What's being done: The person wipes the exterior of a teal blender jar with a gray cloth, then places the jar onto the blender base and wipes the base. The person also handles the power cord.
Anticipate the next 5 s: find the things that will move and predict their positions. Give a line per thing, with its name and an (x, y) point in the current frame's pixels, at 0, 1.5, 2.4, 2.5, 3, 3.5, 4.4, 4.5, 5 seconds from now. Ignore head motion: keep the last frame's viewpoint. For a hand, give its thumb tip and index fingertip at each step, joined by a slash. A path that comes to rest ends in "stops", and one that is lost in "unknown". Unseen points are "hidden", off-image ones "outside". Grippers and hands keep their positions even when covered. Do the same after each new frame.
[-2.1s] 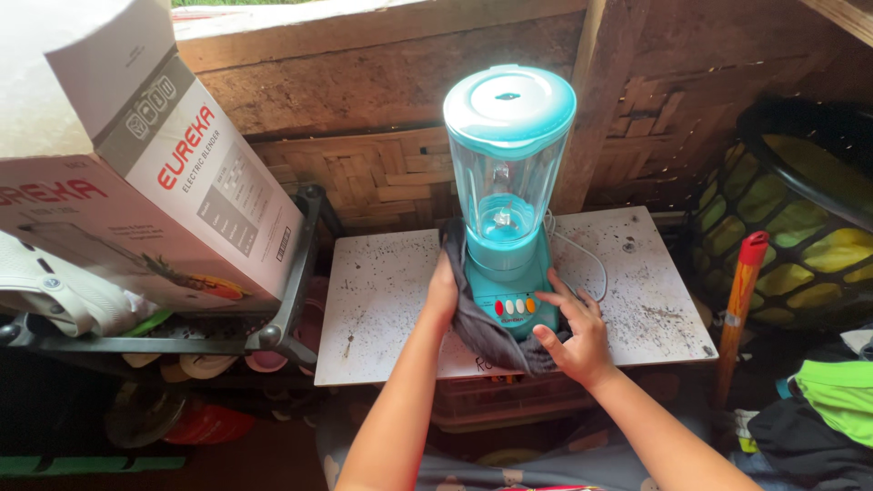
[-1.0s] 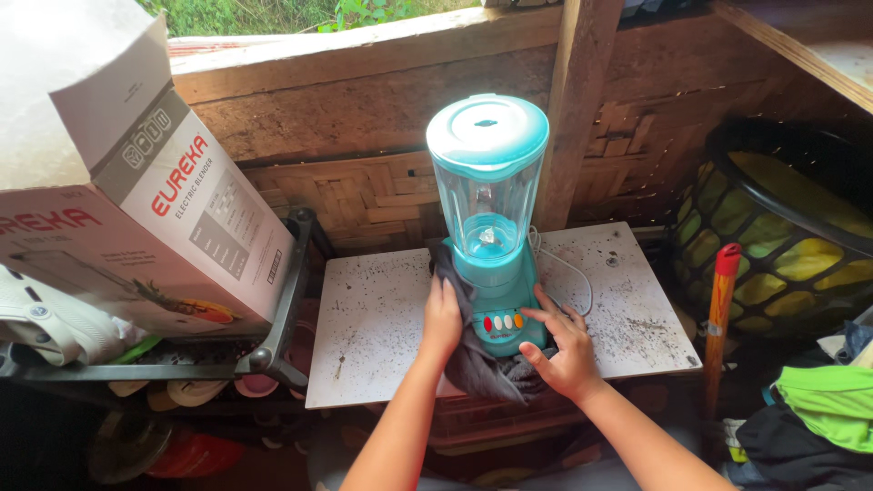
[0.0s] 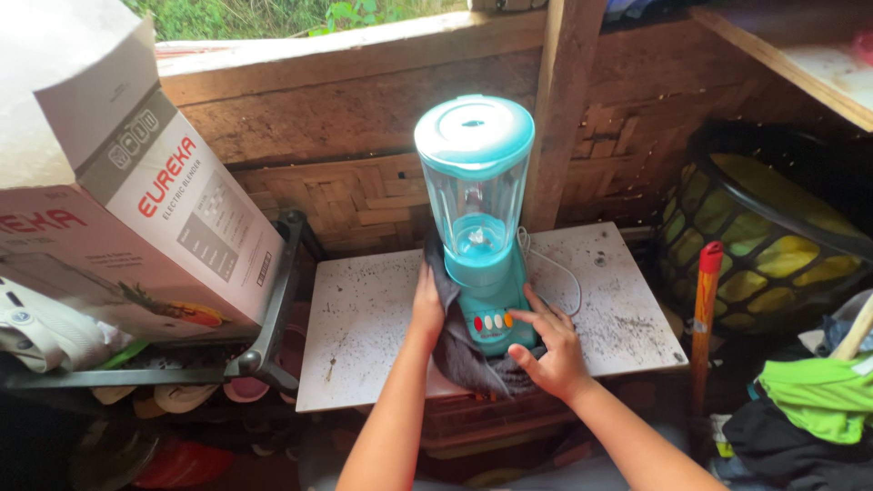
dark gray cloth: (464, 357) (483, 298) (485, 313) (487, 317) (481, 331) (478, 328) (488, 301) (484, 304) (485, 320)
left hand: (430, 265)/(437, 249) (482, 317)/(450, 283) (471, 331)/(475, 310) (476, 334)/(476, 312) (458, 331)/(432, 305) (470, 337)/(444, 304) (471, 340)/(442, 296) (476, 341)/(447, 297) (484, 347)/(445, 295)
right hand: (509, 347)/(514, 312) (501, 321)/(499, 299) (510, 332)/(497, 297) (510, 336)/(498, 303) (504, 372)/(504, 333) (493, 316)/(521, 263) (542, 219)/(536, 193) (530, 211)/(510, 194) (512, 281)/(521, 239)

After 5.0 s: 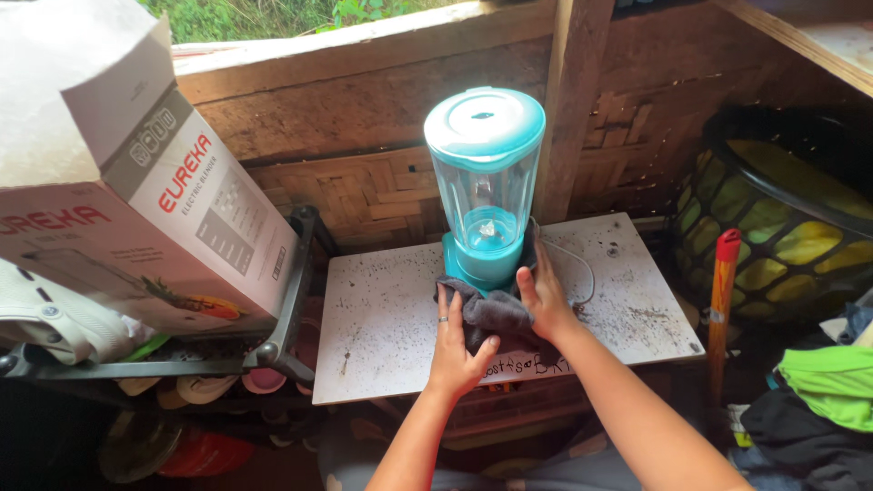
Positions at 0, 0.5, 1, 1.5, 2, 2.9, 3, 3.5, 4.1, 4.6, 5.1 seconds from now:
dark gray cloth: (496, 312) (494, 322) (495, 312) (490, 326) (503, 313) (502, 346) (505, 341) (501, 320) (501, 331) (499, 343) (503, 336)
left hand: (496, 339)/(456, 287) (486, 339)/(457, 289) (473, 328)/(430, 290) (471, 326)/(448, 288) (448, 324)/(448, 292) (470, 331)/(449, 293) (484, 338)/(454, 291) (487, 334)/(482, 305) (481, 327)/(437, 284) (468, 292)/(439, 259) (471, 277)/(438, 250)
right hand: (524, 272)/(532, 231) (530, 287)/(534, 260) (532, 234)/(526, 225) (502, 319)/(535, 275) (466, 351)/(474, 307) (527, 342)/(532, 315) (523, 352)/(531, 318) (509, 329)/(513, 313) (492, 366)/(520, 324) (514, 293)/(534, 255) (521, 272)/(531, 242)

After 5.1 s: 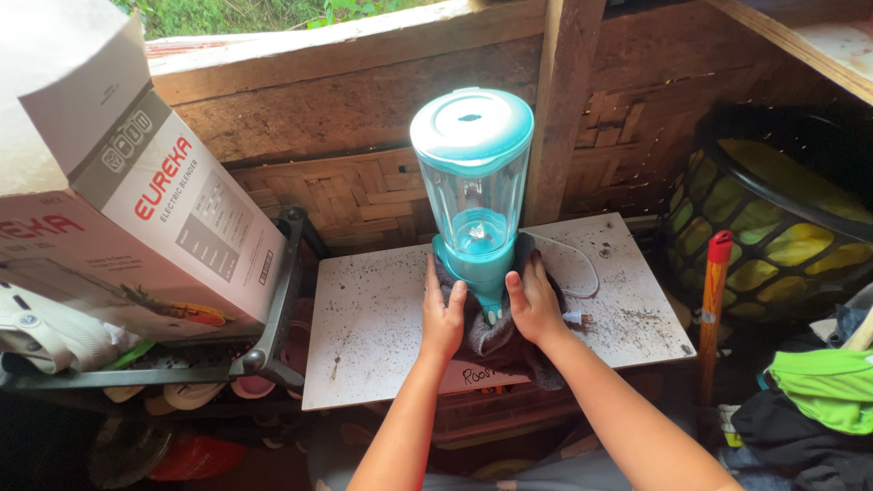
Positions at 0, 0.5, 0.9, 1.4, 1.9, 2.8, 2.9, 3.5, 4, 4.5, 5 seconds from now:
dark gray cloth: (496, 341) (487, 345) (498, 341) (498, 325) (488, 338) (486, 336) (485, 335) (484, 339) (481, 330) (481, 342) (457, 305)
left hand: (463, 282)/(430, 254) (466, 309)/(442, 287) (463, 327)/(448, 310) (435, 327)/(444, 316) (422, 329)/(437, 323) (443, 267)/(437, 232) (440, 263)/(438, 231) (427, 299)/(431, 258) (439, 229)/(450, 215) (429, 294)/(425, 259) (380, 227)/(343, 189)
right hand: (513, 277)/(524, 245) (491, 326)/(523, 281) (476, 349)/(494, 303) (449, 365)/(449, 322) (471, 367)/(464, 345) (519, 326)/(518, 298) (517, 329)/(517, 301) (532, 318)/(534, 286) (524, 325)/(529, 292) (520, 332)/(531, 287) unknown

